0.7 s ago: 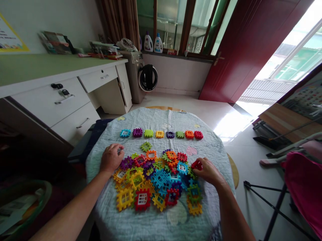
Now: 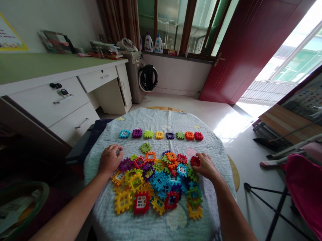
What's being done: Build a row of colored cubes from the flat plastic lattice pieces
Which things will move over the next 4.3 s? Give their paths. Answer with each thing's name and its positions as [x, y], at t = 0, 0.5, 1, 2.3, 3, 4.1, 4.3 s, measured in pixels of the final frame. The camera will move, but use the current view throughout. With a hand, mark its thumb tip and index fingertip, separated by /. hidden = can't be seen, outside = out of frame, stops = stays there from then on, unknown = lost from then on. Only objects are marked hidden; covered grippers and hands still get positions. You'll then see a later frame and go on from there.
red lattice piece: [195, 161] [202, 141] [199, 134] stops
left hand: [120, 152]/[122, 150] [120, 152]/[122, 150] [120, 151]/[122, 151] [120, 152]/[122, 151] [120, 153]/[123, 151] [155, 152]/[157, 145] [155, 156]/[156, 148]
right hand: [194, 166]/[195, 157] [201, 145]/[200, 138] [201, 138]/[197, 132] [193, 156]/[192, 154] stops

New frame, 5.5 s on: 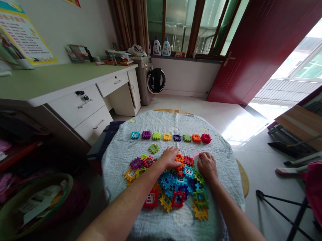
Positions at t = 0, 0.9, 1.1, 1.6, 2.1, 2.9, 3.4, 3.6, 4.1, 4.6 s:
orange square frame piece: [179, 159] [180, 156] [179, 157] [178, 157] [179, 157] [196, 136] stops
left hand: [180, 165]/[180, 153] [131, 155]/[131, 152] stops
right hand: [200, 159]/[199, 157] [184, 160]/[177, 152] [182, 162]/[175, 154] [179, 163]/[174, 156] [179, 163]/[176, 155] [197, 139]/[196, 134] [196, 140]/[195, 134] [196, 140]/[195, 133] [197, 141]/[194, 134] [192, 157]/[191, 153]

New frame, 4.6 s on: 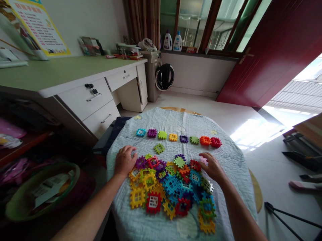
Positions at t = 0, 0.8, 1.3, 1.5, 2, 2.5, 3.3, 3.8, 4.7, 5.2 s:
solid green lattice piece: [180, 161] [180, 161] [178, 159] [172, 153] [159, 148] [159, 149] [159, 150] [181, 142] [193, 139] [193, 138]
green lattice piece: [159, 149] [159, 149] [159, 149] [159, 149] [159, 149] [159, 151] [159, 152] [181, 144] [193, 140] [193, 140]
right hand: [200, 162]/[198, 157] [191, 161]/[191, 157] [178, 165]/[178, 156] [173, 160]/[169, 149] [163, 152]/[156, 146] [163, 155]/[158, 147] [162, 156]/[156, 149] [180, 148]/[177, 139] [195, 144]/[192, 135] [195, 143]/[191, 137]

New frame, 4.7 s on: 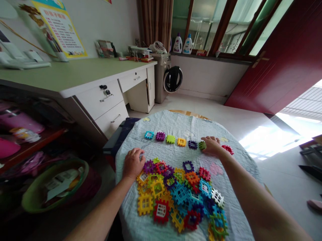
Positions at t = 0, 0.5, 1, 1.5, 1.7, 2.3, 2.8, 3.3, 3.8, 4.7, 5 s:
magenta-purple lattice piece: [149, 167] [149, 167] [149, 167] [149, 167] [149, 167] [147, 164] [149, 162] [151, 158] stops
left hand: [142, 156]/[144, 154] [142, 156]/[144, 154] [142, 156]/[144, 154] [143, 156]/[144, 154] [143, 157]/[144, 155] [150, 170]/[149, 161] [150, 165]/[149, 157] [185, 173]/[187, 169] [185, 157]/[184, 162] [200, 178]/[208, 166] [198, 174]/[201, 170]
right hand: [204, 151]/[200, 140] [205, 150]/[200, 143] [205, 151]/[204, 140] [215, 175]/[215, 171] stops

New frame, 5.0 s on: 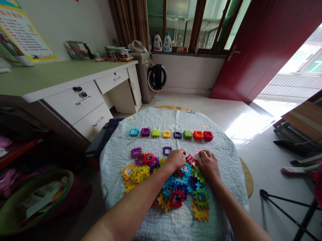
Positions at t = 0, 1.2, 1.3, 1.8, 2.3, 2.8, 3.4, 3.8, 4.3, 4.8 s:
dark purple square frame piece: [167, 151] [167, 151] [167, 151] [167, 151] [167, 151] [168, 152] [169, 151] [169, 151] [174, 138] [180, 133]
left hand: [182, 159]/[186, 156] [167, 151]/[171, 148] [167, 150]/[171, 147] [168, 156]/[170, 145] [165, 158]/[164, 158] [167, 156]/[170, 149] [169, 156]/[167, 149] [169, 156]/[167, 150] [174, 144]/[173, 138] [179, 137]/[178, 132]

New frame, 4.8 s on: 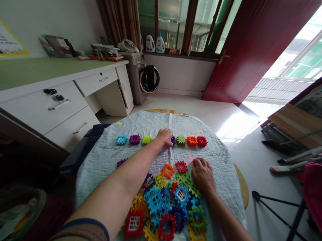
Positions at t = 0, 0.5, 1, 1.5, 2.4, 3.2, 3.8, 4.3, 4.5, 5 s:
left hand: [172, 144]/[171, 139] [170, 146]/[170, 140] [163, 147]/[165, 133] [112, 174]/[113, 167] [116, 171]/[121, 167] [115, 171]/[119, 171] [116, 171]/[119, 171] stops

